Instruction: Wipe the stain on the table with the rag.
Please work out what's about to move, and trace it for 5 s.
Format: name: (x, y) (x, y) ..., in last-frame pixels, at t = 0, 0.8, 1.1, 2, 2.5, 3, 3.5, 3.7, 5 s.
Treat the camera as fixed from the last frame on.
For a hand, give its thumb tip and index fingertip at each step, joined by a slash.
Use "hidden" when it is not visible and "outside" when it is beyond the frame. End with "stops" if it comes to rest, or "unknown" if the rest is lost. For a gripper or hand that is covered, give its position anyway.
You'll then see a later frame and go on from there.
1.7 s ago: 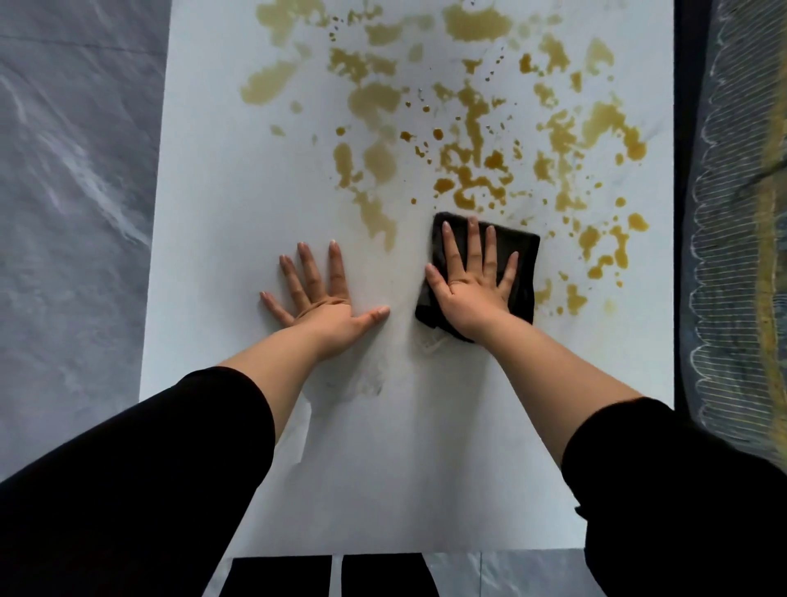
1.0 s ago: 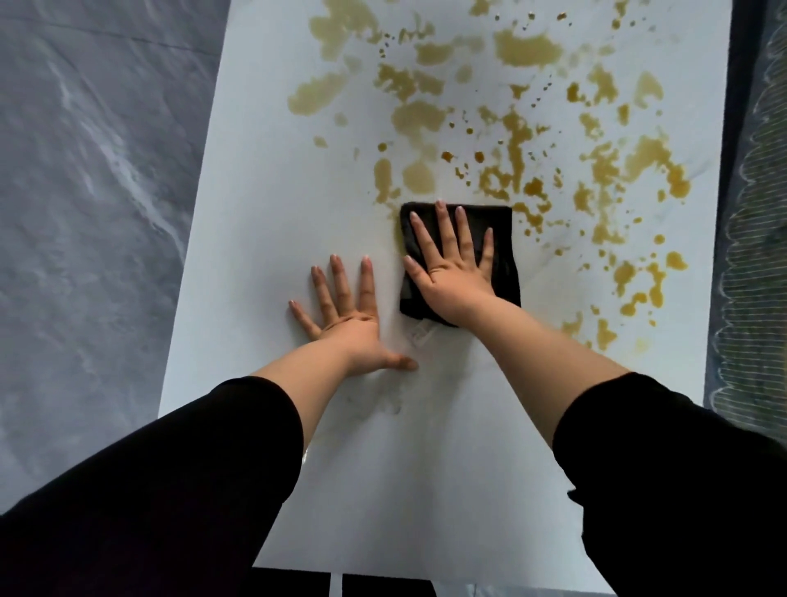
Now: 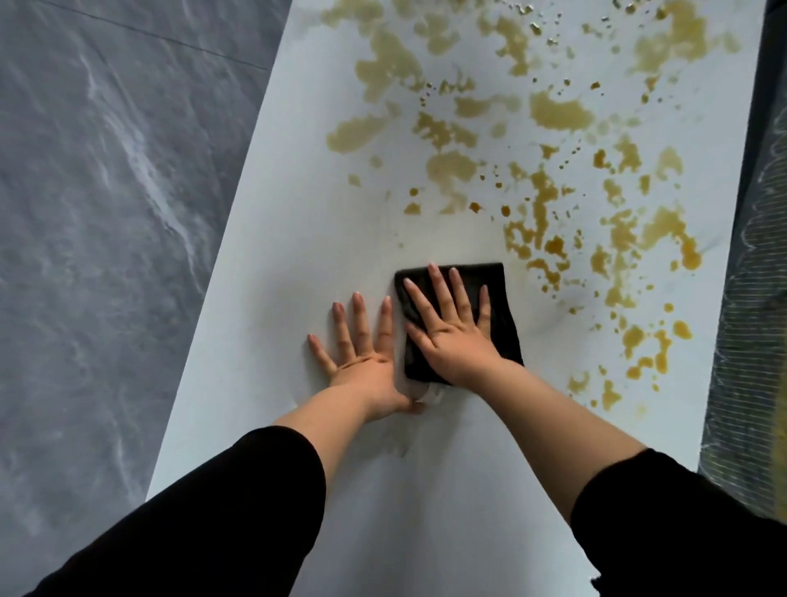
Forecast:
dark gray and green rag: (457, 322) (515, 451) (515, 453) (506, 445) (572, 507) (599, 521) (637, 500) (690, 536) (572, 556)
left hand: (431, 413)/(380, 296) (438, 416)/(389, 298) (438, 417)/(389, 300) (538, 369)/(461, 283) (545, 372)/(465, 285) (566, 382)/(469, 285) (560, 378)/(471, 286) (555, 377)/(470, 287) (551, 376)/(467, 287)
right hand: (406, 321)/(409, 277) (463, 435)/(487, 395) (462, 433)/(486, 392) (547, 445)/(558, 443) (642, 527)/(634, 507) (655, 508)/(660, 503) (689, 470)/(690, 453) (717, 502)/(718, 481) (601, 578)/(588, 558)

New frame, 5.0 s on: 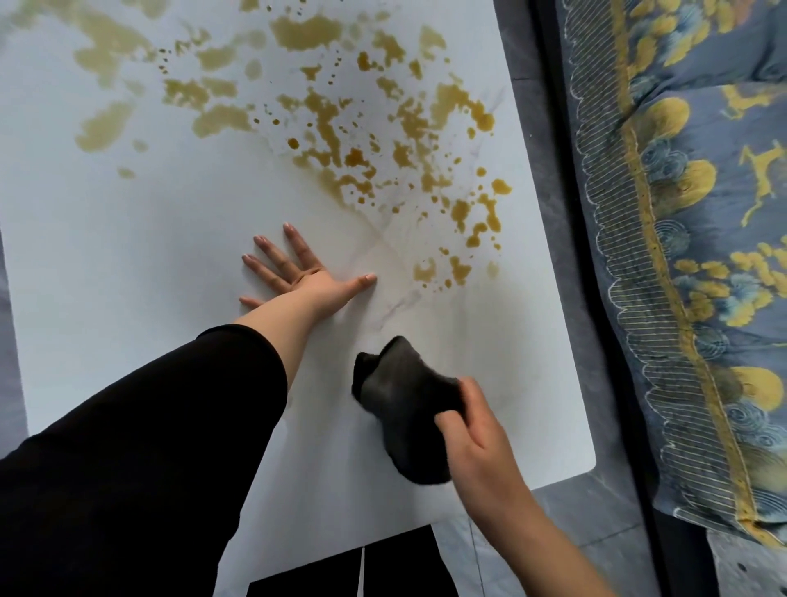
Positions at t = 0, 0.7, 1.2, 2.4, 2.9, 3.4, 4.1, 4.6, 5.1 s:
dark gray and green rag: (412, 409) (442, 406) (439, 317) (427, 275) (405, 262) (337, 184) (454, 317) (476, 261) (490, 271)
left hand: (386, 274)/(287, 229) (386, 277)/(290, 229) (387, 275)/(291, 228) (390, 291)/(282, 221) (383, 292)/(280, 225) (387, 292)/(282, 222) (392, 289)/(284, 220) stops
right hand: (440, 414)/(425, 403) (401, 391)/(418, 348) (397, 299)/(411, 260) (384, 268)/(386, 226) (363, 263)/(359, 222) (291, 176)/(288, 139) (408, 325)/(429, 281) (432, 266)/(448, 226) (448, 286)/(458, 246)

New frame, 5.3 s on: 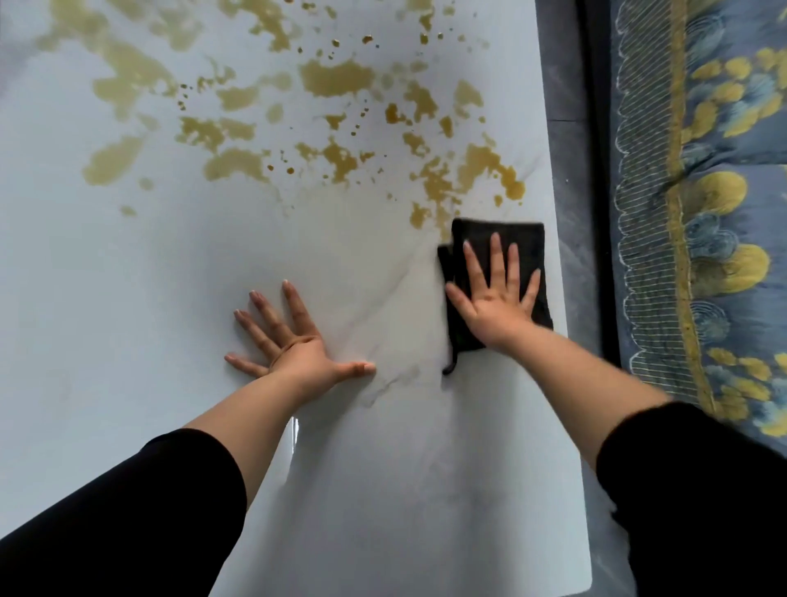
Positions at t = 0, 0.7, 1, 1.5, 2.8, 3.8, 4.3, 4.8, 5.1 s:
dark gray and green rag: (496, 284) (455, 370) (459, 368) (442, 356) (504, 271) (505, 266) (506, 234) (347, 185) (452, 189)
left hand: (387, 366)/(282, 279) (387, 371)/(285, 281) (387, 373)/(288, 285) (386, 373)/(287, 285) (440, 288)/(322, 272) (437, 288)/(322, 274) (433, 290)/(320, 278) stops
right hand: (447, 284)/(469, 241) (409, 419)/(431, 369) (455, 363)/(450, 353) (493, 348)/(492, 306) (465, 303)/(468, 246) (469, 318)/(448, 264) (496, 282)/(458, 257) (345, 240)/(301, 220) (463, 239)/(419, 232)

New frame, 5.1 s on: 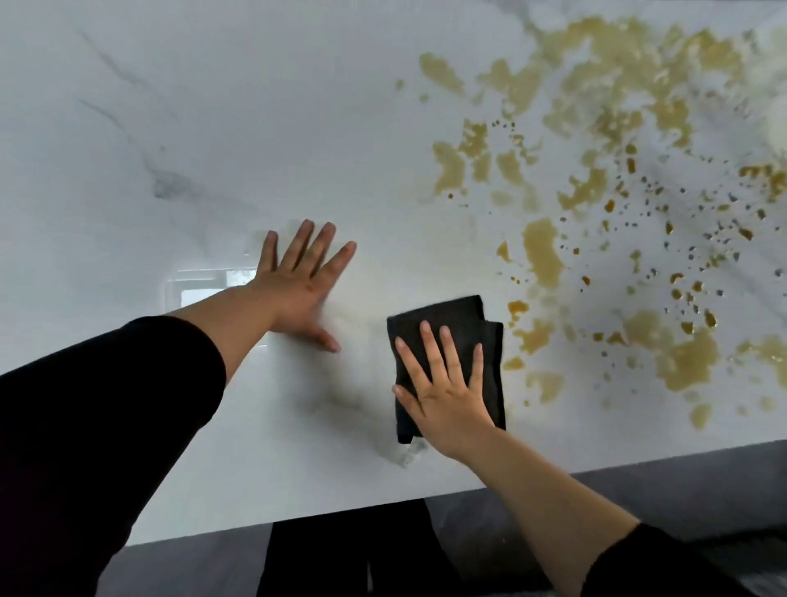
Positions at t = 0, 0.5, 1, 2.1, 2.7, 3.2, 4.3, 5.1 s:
dark gray and green rag: (448, 369) (410, 301) (379, 308) (486, 404) (517, 379) (518, 379) (540, 277) (512, 249)
left hand: (343, 353)/(348, 237) (347, 371)/(309, 254) (328, 404)/(303, 279) (339, 403)/(307, 281) (384, 374)/(335, 265) (495, 276)/(393, 214) (489, 284)/(393, 212) (486, 293)/(388, 214)
right hand: (397, 385)/(402, 338) (364, 315)/(366, 270) (335, 325)/(334, 280) (438, 413)/(447, 365) (468, 388)/(478, 342) (471, 386)/(480, 342) (495, 289)/(502, 246) (472, 268)/(468, 226)

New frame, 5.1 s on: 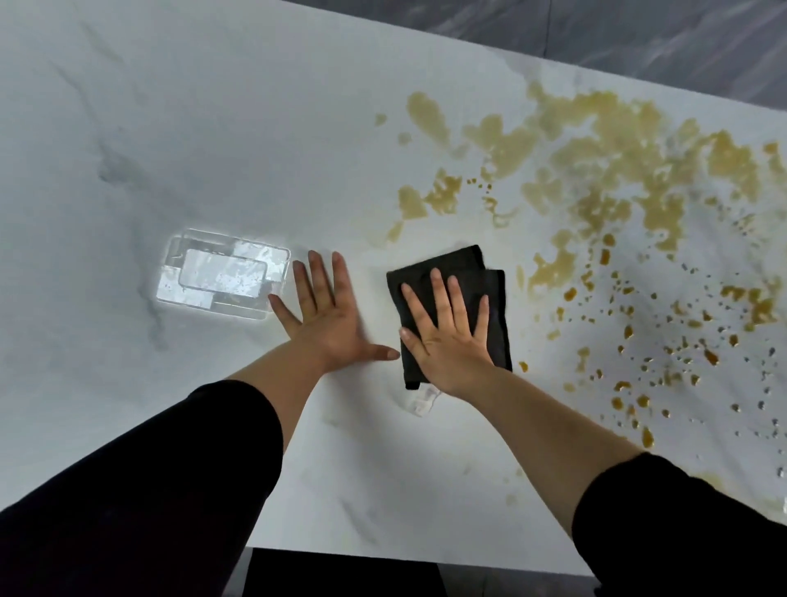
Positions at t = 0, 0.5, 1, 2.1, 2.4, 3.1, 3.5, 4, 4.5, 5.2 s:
dark gray and green rag: (449, 318) (429, 301) (416, 246) (331, 134) (393, 195) (473, 187) (458, 154) (471, 209) (453, 171) (453, 452)
right hand: (404, 326)/(410, 282) (385, 315)/(390, 270) (370, 256)/(377, 211) (285, 147)/(280, 107) (351, 208)/(352, 164) (428, 186)/(446, 147) (411, 154)/(424, 116) (425, 214)/(439, 170) (404, 173)/(417, 134) (405, 452)/(427, 404)

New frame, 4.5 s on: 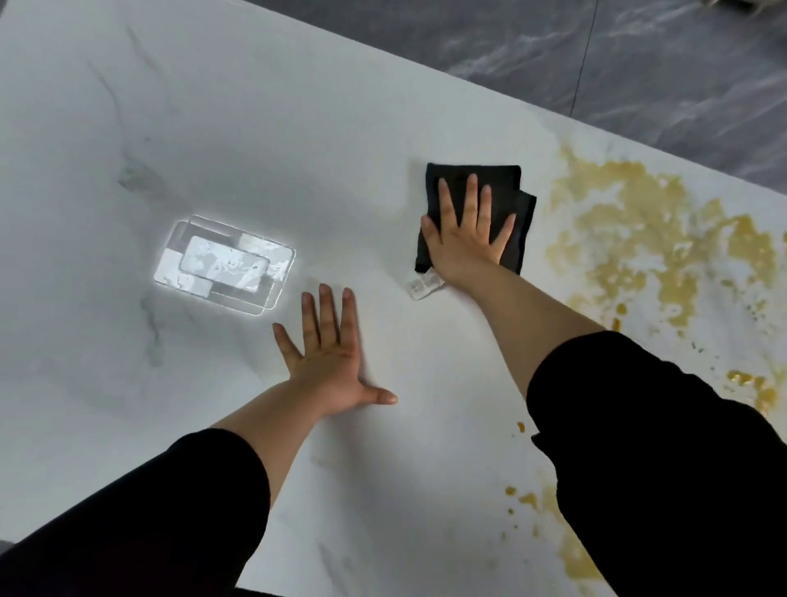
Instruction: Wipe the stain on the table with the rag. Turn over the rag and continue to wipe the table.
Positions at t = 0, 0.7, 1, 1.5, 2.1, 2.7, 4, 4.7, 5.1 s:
dark gray and green rag: (475, 222) (439, 510) (440, 510) (439, 509) (435, 515) (389, 511) (378, 485) (447, 565) (471, 518)
left hand: (401, 404)/(340, 289) (404, 410)/(344, 291) (404, 413)/(346, 291) (402, 419)/(349, 296) (402, 419)/(348, 297) (399, 417)/(347, 297) (336, 365)/(343, 293) (403, 410)/(347, 295) (394, 387)/(345, 290)
right hand: (426, 217)/(444, 180) (391, 504)/(419, 454) (387, 503)/(416, 456) (484, 506)/(493, 510) (481, 528)/(484, 519) (285, 515)/(294, 484) (413, 430)/(428, 435) outside outside

